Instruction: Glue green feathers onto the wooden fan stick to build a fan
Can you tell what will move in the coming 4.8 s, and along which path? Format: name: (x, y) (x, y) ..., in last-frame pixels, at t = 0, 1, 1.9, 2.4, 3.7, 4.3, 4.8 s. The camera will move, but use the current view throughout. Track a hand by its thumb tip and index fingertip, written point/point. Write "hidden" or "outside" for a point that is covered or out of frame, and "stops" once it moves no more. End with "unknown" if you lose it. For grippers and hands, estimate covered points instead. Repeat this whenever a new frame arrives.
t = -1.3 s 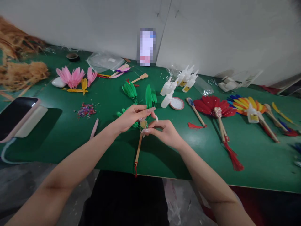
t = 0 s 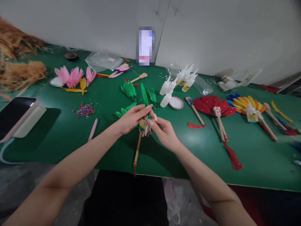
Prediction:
green feather: (146, 100) (139, 100) (140, 104) (140, 103) (135, 99) (134, 99) (140, 102)
left hand: (152, 107)/(152, 117) (150, 104)/(155, 106) (151, 109)/(155, 107) (151, 110)/(156, 107) (147, 104)/(151, 103) (145, 103)/(150, 97) (151, 109)/(153, 106)
right hand: (148, 121)/(146, 131) (155, 116)/(152, 121) (149, 121)/(148, 122) (149, 120)/(148, 122) (151, 116)/(146, 123) (154, 111)/(152, 123) (149, 118)/(147, 126)

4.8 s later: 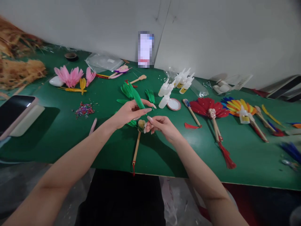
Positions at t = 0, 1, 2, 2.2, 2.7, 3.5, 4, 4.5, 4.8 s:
green feather: (139, 102) (134, 107) (127, 115) (126, 116) (124, 116) (124, 119) (122, 119) (124, 120) (125, 119)
left hand: (150, 109)/(152, 107) (142, 111)/(142, 101) (137, 118)/(139, 108) (138, 115)/(137, 109) (131, 109)/(130, 105) (131, 113)/(131, 110) (130, 114)/(130, 112) (131, 115)/(131, 114) (133, 114)/(133, 112)
right hand: (148, 118)/(146, 126) (154, 113)/(154, 117) (146, 133)/(138, 125) (144, 134)/(136, 124) (145, 134)/(136, 126) (133, 149)/(132, 152) stops

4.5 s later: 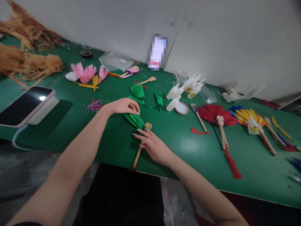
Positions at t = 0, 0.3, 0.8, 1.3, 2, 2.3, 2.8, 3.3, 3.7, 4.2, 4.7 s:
left hand: (140, 114)/(139, 113) (142, 114)/(141, 112) (141, 107)/(140, 109) (139, 111)/(139, 111) (136, 94)/(134, 103) (140, 91)/(137, 104) (153, 105)/(153, 100) (155, 108)/(154, 104) (152, 108)/(150, 109) (151, 109)/(152, 108) (149, 107)/(146, 107)
right hand: (141, 146)/(139, 149) (141, 145)/(139, 148) (141, 145)/(139, 147) (141, 145)/(139, 147) (148, 141)/(145, 143) (156, 129)/(155, 137) (150, 101)/(148, 110) (156, 100)/(148, 107) (153, 102)/(148, 108) (159, 99)/(148, 108) (159, 101)/(146, 107)

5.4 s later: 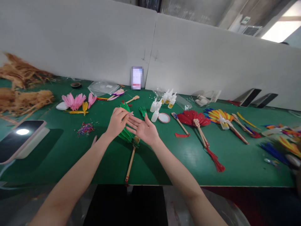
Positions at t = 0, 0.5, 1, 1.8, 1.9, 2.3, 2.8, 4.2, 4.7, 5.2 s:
green feather: (125, 119) (125, 119) (125, 119) (125, 119) (125, 119) (125, 119) (125, 119) (130, 123) (127, 117) (129, 116)
left hand: (130, 114)/(131, 116) (99, 117)/(94, 120) (96, 119)/(88, 120) (97, 112)/(95, 115) (95, 112)/(92, 114) (89, 120)/(91, 115) unknown
right hand: (145, 114)/(129, 116) (156, 109)/(155, 113) (145, 114)/(145, 118) (139, 120)/(140, 123) (139, 120)/(140, 123) (139, 120)/(140, 123) (140, 120)/(140, 123) (137, 126)/(136, 126) (132, 126)/(132, 127) (134, 127)/(131, 127)

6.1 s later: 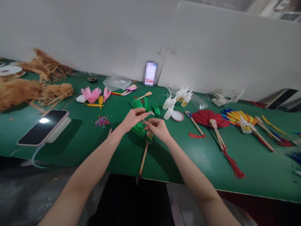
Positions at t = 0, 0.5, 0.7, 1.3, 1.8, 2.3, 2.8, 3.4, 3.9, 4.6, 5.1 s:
green feather: (146, 107) (146, 109) (147, 109) (147, 110) (143, 108) (144, 107) (144, 107) (143, 107) (142, 107) (140, 106) (138, 106)
left hand: (151, 114)/(147, 118) (150, 115)/(147, 119) (150, 115)/(147, 119) (150, 115)/(143, 120) (148, 112)/(141, 118) (148, 112)/(140, 118) (148, 112)/(141, 118) (149, 110)/(141, 117) (147, 110)/(139, 119) (150, 112)/(143, 119) (147, 109)/(142, 117)
right hand: (143, 122)/(144, 126) (142, 123)/(142, 129) (142, 126)/(142, 129) (141, 125)/(143, 129) (139, 132)/(139, 127) (143, 125)/(147, 132) (144, 123)/(149, 131) (145, 124)/(152, 131) (149, 117)/(151, 128) (150, 116)/(151, 126) (152, 115)/(151, 123)

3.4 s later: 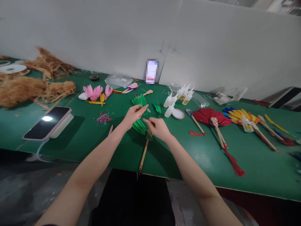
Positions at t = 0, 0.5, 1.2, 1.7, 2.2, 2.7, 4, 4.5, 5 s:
green feather: (143, 104) (142, 104) (141, 103) (138, 102) (145, 101) (146, 80) (161, 64) (157, 62) (146, 58)
left hand: (149, 107)/(142, 114) (148, 107)/(139, 116) (151, 109)/(144, 116) (148, 106)/(142, 114) (152, 109)/(148, 115) (155, 93)/(155, 102) (168, 74)/(164, 93) (165, 69)/(159, 91) (157, 60)/(162, 79)
right hand: (145, 120)/(152, 128) (149, 114)/(151, 125) (151, 113)/(152, 123) (153, 111)/(151, 120) (145, 119)/(147, 121) (152, 107)/(155, 120) (156, 101)/(163, 107) (166, 95)/(162, 111) (170, 88)/(165, 106)

